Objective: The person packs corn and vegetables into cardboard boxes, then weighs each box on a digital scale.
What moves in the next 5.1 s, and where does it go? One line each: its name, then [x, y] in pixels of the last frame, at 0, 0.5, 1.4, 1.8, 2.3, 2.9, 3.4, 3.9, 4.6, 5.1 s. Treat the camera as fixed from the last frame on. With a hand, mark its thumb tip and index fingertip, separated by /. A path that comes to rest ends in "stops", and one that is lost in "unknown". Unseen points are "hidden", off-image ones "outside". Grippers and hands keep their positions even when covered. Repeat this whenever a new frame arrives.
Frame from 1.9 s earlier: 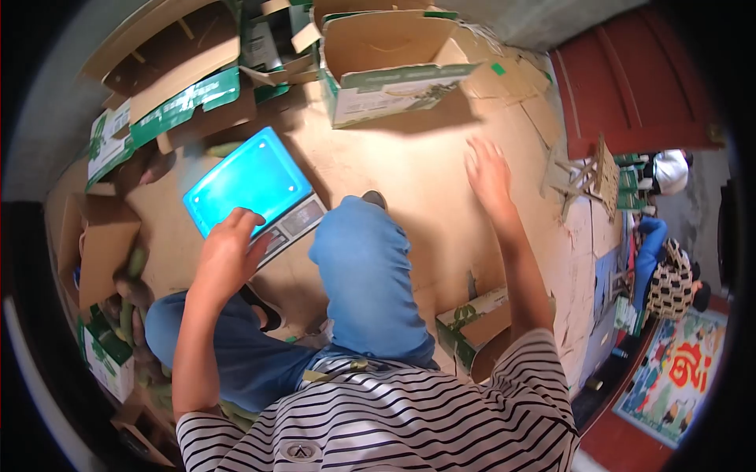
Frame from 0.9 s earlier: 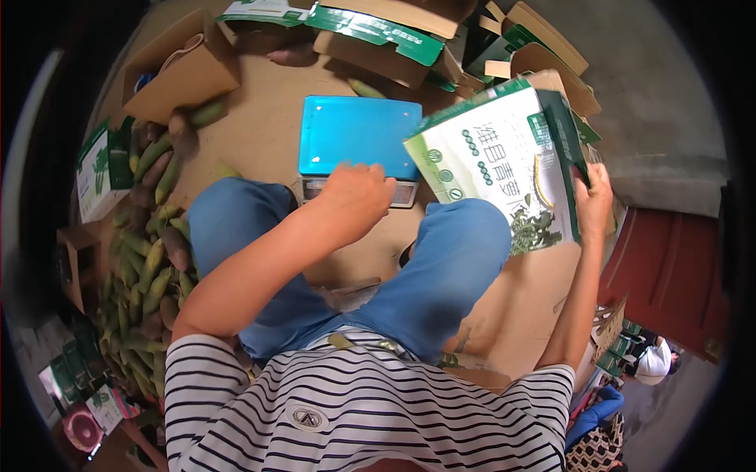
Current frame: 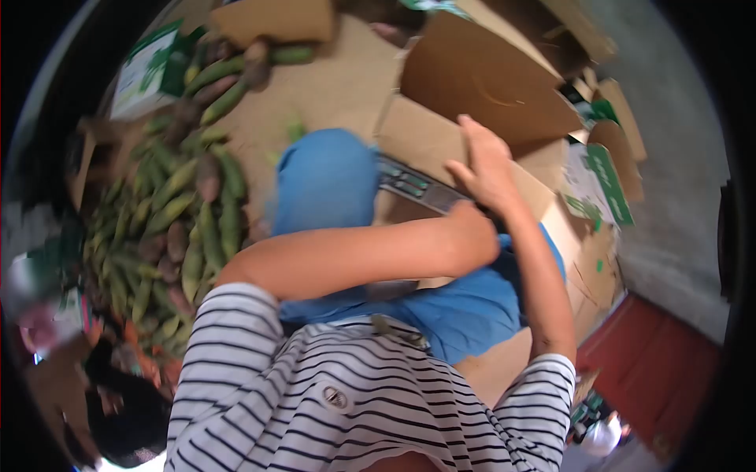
green and white cardboard box: [478, 118] [463, 115] [478, 119] [482, 129] [489, 130] [455, 130] [462, 121] [487, 132] [452, 123] [454, 120]
long green radish: hidden hidden [248, 222] [334, 53] hidden hidden hidden hidden hidden hidden
long green radish: [295, 131] [295, 131] [295, 131] [295, 131] [295, 131] [295, 131] [279, 180] [411, 90] hidden hidden
long green radish: [210, 238] [210, 238] [210, 238] [210, 238] [210, 238] [210, 238] [210, 238] [211, 232] [212, 222] [224, 222]
left hand: [470, 253]/[472, 246] [238, 197]/[233, 187] [256, 233]/[238, 214] [341, 64]/[318, 38] [455, 82]/[458, 62] [268, 213]/[259, 212] [293, 185]/[290, 193] [401, 118]/[410, 66] [223, 237]/[206, 232] [237, 237]/[224, 242]
right hand: [450, 164]/[467, 118] [449, 152]/[454, 132] [450, 153]/[456, 136] [449, 155]/[458, 141] [446, 156]/[456, 142] [444, 159]/[451, 144] [444, 157]/[450, 143] [449, 166]/[454, 149] [442, 164]/[446, 149] [445, 159]/[450, 142]

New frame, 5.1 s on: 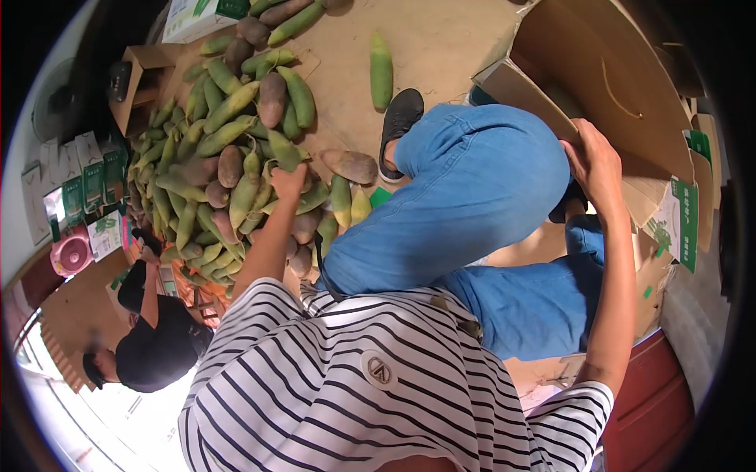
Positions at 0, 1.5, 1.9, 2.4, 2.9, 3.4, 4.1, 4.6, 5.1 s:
green and white cardboard box: [587, 100] [603, 105] [600, 114] [607, 107] [595, 107] [579, 95] [597, 97] [598, 90] [581, 87]
long green radish: [244, 192] [252, 180] [291, 163] [517, 12] hidden hidden [563, 104] stops
stubby brownish-purple radish: [350, 165] [350, 165] [350, 165] [350, 165] [350, 165] [353, 166] [383, 37] [535, 52] [535, 52]
left hand: [297, 168]/[282, 172] [257, 196]/[239, 187] [296, 179]/[278, 161] [588, 65]/outside [348, 156]/[339, 144] [358, 170]/[363, 152] [464, 75]/outside [505, 23]/outside [387, 94]/[365, 88]
right hand: [565, 141]/[574, 123] [575, 151]/[587, 135] [588, 166]/[600, 152] [587, 167]/[600, 152] [584, 162]/[596, 146] [585, 157]/[593, 141] [587, 161]/[598, 143] [588, 161]/[599, 145] [582, 157]/[591, 142]

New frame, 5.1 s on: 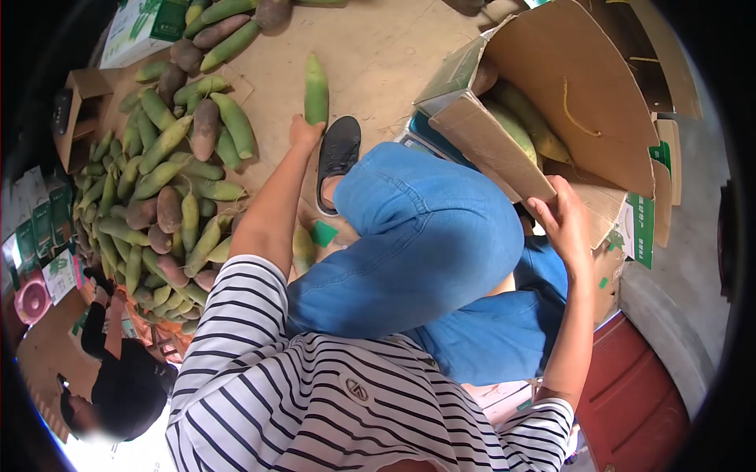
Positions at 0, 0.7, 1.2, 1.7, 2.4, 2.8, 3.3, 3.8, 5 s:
green and white cardboard box: [537, 124] [569, 139] [569, 146] [571, 162] [580, 150] [571, 142] [594, 307] [531, 374] [497, 380]
long green radish: [315, 90] [433, 57] [574, 161] [574, 161] [574, 161] [574, 161] [574, 161] hidden hidden
left hand: [323, 122]/[300, 117] [424, 158]/[413, 83] [554, 213]/[559, 206] [552, 224]/[602, 190] [562, 210]/[568, 207] [586, 196]/[588, 194] [590, 316]/[592, 316] [597, 358]/[603, 360] [560, 280]/[578, 271]
right hand: [531, 200]/[542, 183] [538, 202]/[552, 187] [543, 200]/[561, 191] [553, 204]/[569, 189] [644, 199]/[653, 185] [625, 134]/[634, 133] [612, 309]/[611, 314] [504, 389]/[494, 393] [603, 313]/[606, 311]

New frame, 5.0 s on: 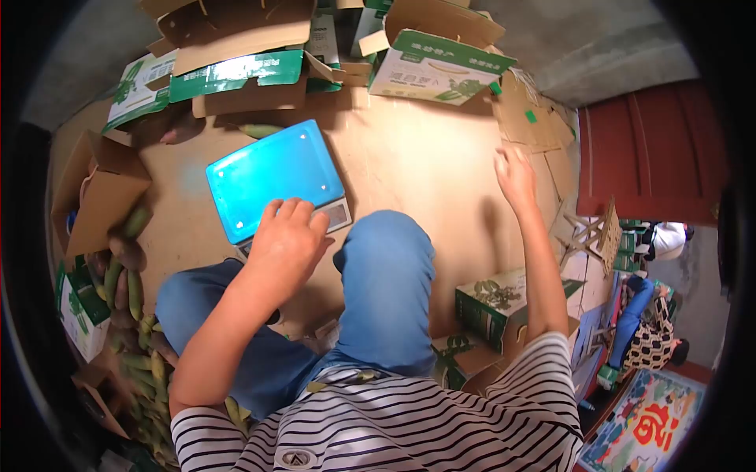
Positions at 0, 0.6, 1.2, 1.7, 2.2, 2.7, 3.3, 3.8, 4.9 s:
green and white cardboard box: [437, 59] [422, 48] [425, 151] [320, 150] [190, 209] [198, 211] [204, 214] [193, 219] [211, 189]
long green radish: hidden hidden hidden hidden [173, 395] [173, 395] [173, 395] [247, 383] [151, 292]
left hand: [321, 243]/[320, 221] [304, 246]/[298, 222] [320, 255]/[313, 240] [303, 267]/[300, 256] [294, 289]/[294, 281] [289, 314]/[286, 296] [137, 334]/[132, 330] [255, 394]/[238, 388] [205, 209]/[188, 179]
right hand: [498, 158]/[500, 152] [443, 52]/[446, 37] [449, 192]/[449, 180] [464, 144]/[436, 118] [262, 232]/[237, 213] [267, 266]/[223, 215] [264, 248]/[224, 207] [254, 242]/[220, 220] [264, 225]/[247, 215]

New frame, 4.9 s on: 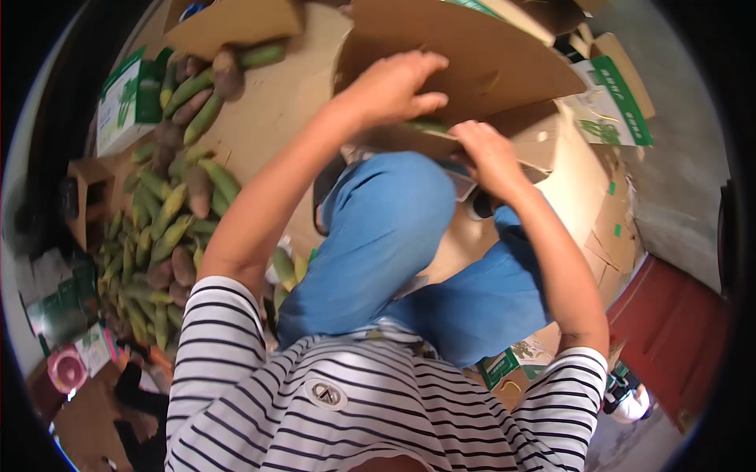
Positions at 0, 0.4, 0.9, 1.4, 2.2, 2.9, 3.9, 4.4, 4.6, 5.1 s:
green and white cardboard box: [455, 88] [435, 95] [432, 96] [447, 93] [434, 92] [428, 91] [429, 86] [433, 81] [428, 79] [469, 66]
long green radish: [217, 292] [217, 292] [220, 291] [216, 167] hidden hidden hidden hidden hidden hidden
stubby brownish-purple radish: [180, 266] [180, 266] [180, 266] [180, 266] [178, 267] [203, 247] hidden hidden hidden hidden
stubby brownish-purple radish: [179, 291] [179, 291] [179, 291] [179, 291] [179, 291] [179, 291] [179, 291] [177, 283] [182, 278] [257, 90]
left hand: [438, 98]/[441, 61] [253, 274]/[245, 264] [227, 286]/[223, 281] [232, 179]/[189, 152] [193, 277]/[176, 278] [212, 247]/[210, 248] [190, 272]/[175, 260] [182, 280]/[175, 270] [198, 277]/[181, 263] [305, 116]/[243, 64]

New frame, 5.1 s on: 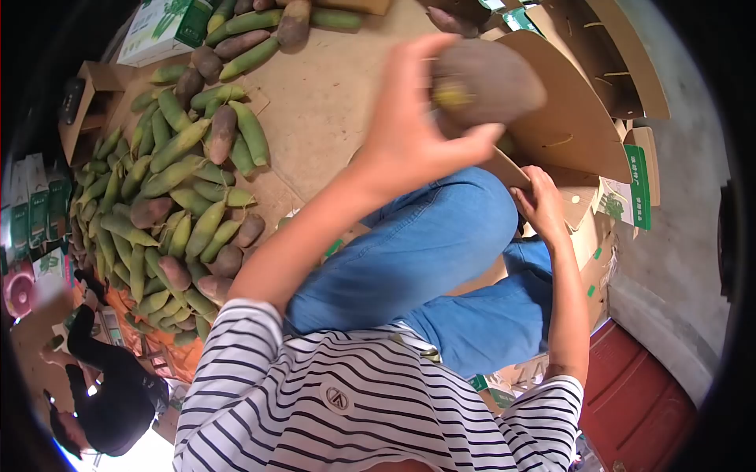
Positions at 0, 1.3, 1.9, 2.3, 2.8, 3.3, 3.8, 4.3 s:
green and white cardboard box: [561, 130] [525, 130] [533, 135] [549, 142] [518, 140] [519, 136] [520, 135] [553, 138]
oblong pinkish-purple radish: [175, 273] [178, 262] [261, 201] [556, 127] hidden hidden hidden hidden
oblong pinkish-purple radish: [216, 289] [216, 289] [216, 289] [216, 289] [216, 289] [212, 284] [240, 235] [554, 117]
left hand: [484, 127]/[454, 41] [189, 262]/[172, 267] [274, 204]/[250, 188] [514, 123]/[489, 80] [220, 269]/[203, 258] [228, 278]/[213, 298] [255, 245]/[231, 235] [520, 120]/[491, 81]

